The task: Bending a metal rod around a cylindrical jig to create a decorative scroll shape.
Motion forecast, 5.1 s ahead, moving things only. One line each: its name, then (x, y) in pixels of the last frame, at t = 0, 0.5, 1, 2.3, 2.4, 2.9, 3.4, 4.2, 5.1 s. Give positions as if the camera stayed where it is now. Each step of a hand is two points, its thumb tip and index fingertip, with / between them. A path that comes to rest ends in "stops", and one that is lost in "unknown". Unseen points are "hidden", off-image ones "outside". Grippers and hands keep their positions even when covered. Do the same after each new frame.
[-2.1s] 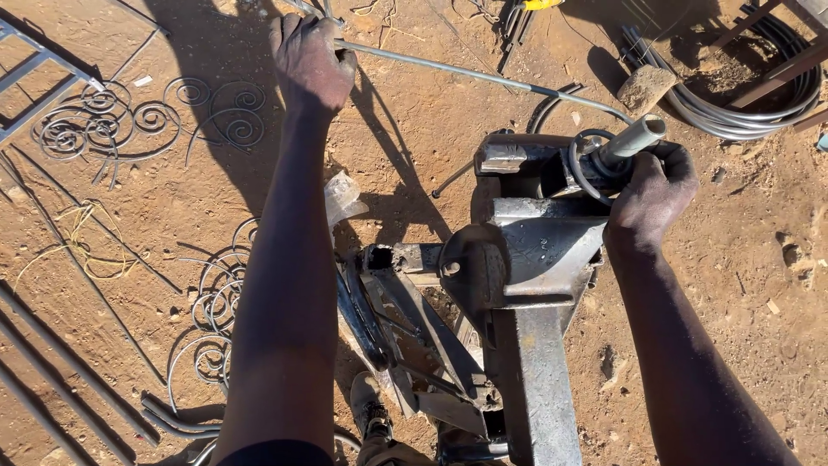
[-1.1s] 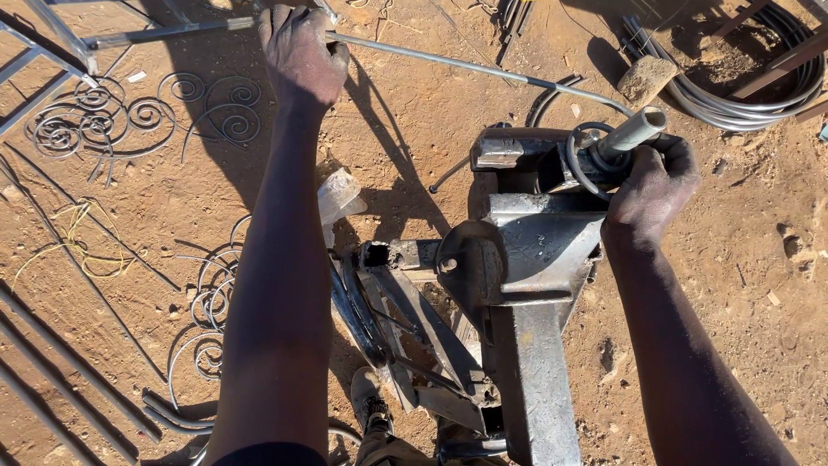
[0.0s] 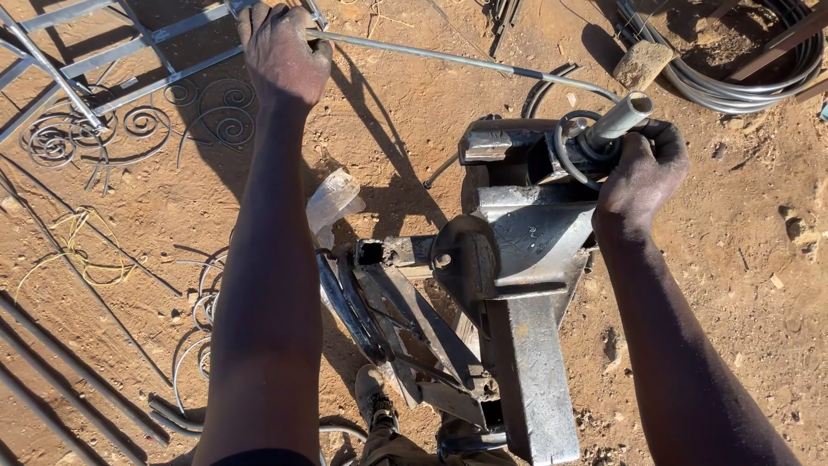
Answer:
thin metal rod with a scrolled end: (528, 74) (530, 73) (525, 72) (537, 71) (536, 71) (533, 69) (532, 79) (529, 104) (514, 118)
left hand: (319, 39)/(309, 33) (319, 38)/(306, 39) (316, 46)/(303, 44) (330, 22)/(315, 10) (335, 16)/(320, 8) outside (337, 29)/(294, 36) (299, 126)/(261, 142) (323, 88)/(290, 99)
right hand: (630, 143)/(626, 134) (631, 140)/(633, 128) (634, 139)/(625, 125) (630, 154)/(622, 132) (630, 153)/(623, 133) (629, 155)/(621, 137) (627, 160)/(617, 138) (617, 146)/(610, 124) (701, 219)/(687, 200)

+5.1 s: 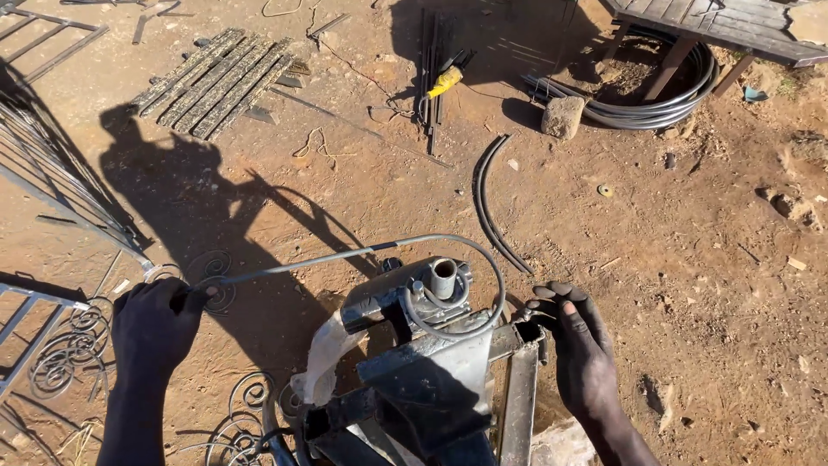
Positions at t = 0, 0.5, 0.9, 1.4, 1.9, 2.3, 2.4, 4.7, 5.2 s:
thin metal rod with a scrolled end: (401, 242) (382, 245) (404, 204) (375, 246) (371, 252) (374, 263) (375, 265) (372, 240) (372, 264)
left hand: (212, 289)/(186, 307) (172, 308)/(149, 328) unknown
right hand: (563, 304)/(549, 287) (463, 255)/(446, 230) (440, 244)/(434, 219) (438, 267)/(441, 251) (441, 261)/(443, 249) (438, 269)/(443, 257) (445, 269)/(445, 255) unknown

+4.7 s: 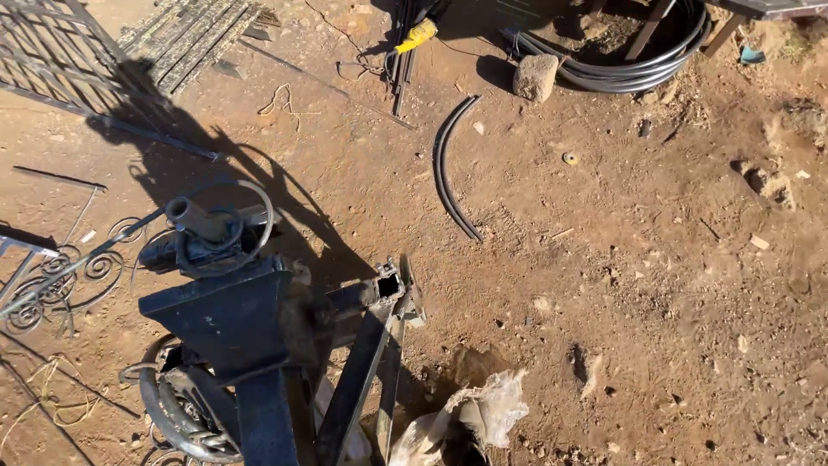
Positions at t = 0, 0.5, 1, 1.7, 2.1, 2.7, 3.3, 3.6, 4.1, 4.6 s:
thin metal rod with a scrolled end: (194, 192) (194, 215) (211, 221) (178, 235) (178, 225) (169, 239) (165, 237) (167, 250) (164, 253) (178, 261)

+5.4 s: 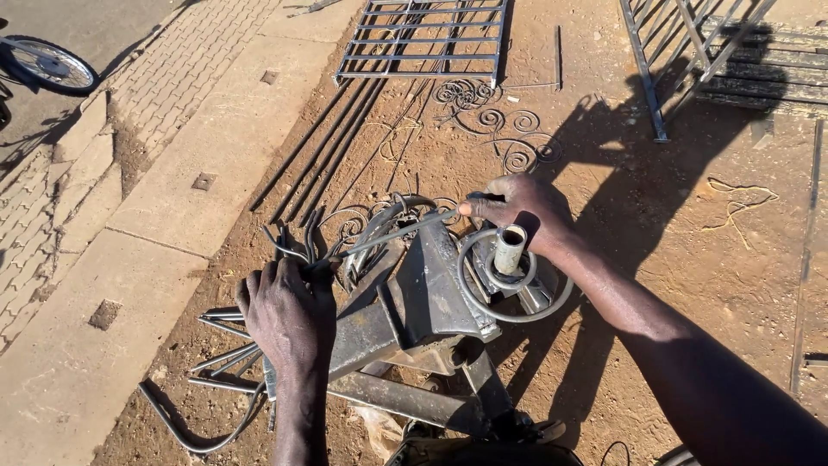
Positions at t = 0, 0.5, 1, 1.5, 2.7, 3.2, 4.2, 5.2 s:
thin metal rod with a scrolled end: (453, 214) (503, 206) (459, 209) (455, 212) (449, 220) (494, 204) (526, 182) (360, 379)
left hand: (329, 264)/(304, 278) (339, 230)/(315, 237) (349, 228)/(322, 238) (337, 254)/(316, 259) (345, 266)/(320, 281) (351, 238)/(329, 252) (335, 205)/(338, 201) (238, 298)/(243, 289)
right hand: (470, 203)/(485, 211) (555, 242)/(536, 237) (466, 202)/(471, 205) (464, 211)/(479, 221) (460, 220)/(472, 221) (571, 251)/(561, 244) (546, 289)/(565, 249) outside/(388, 421)

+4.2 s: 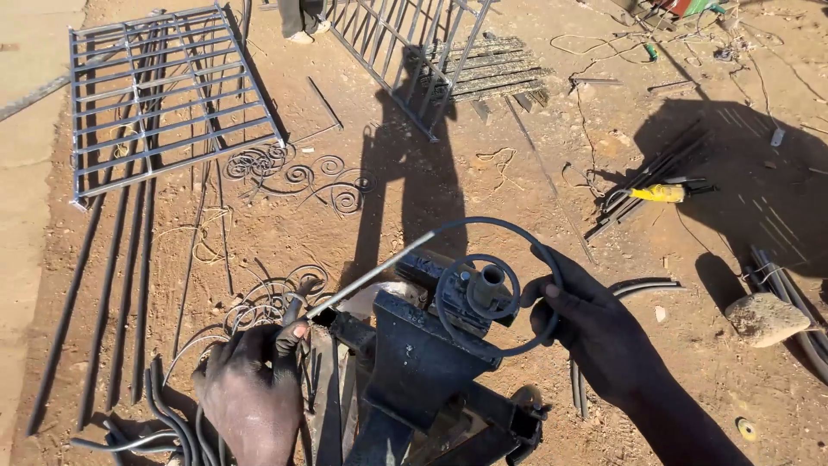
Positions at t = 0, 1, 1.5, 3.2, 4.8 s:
thin metal rod with a scrolled end: (472, 220) outside outside (395, 454) hidden
left hand: (283, 338)/(279, 332) outside outside (299, 412)/(296, 412) (386, 280)/(420, 240)
right hand: (549, 291)/(531, 254) outside outside outside unknown

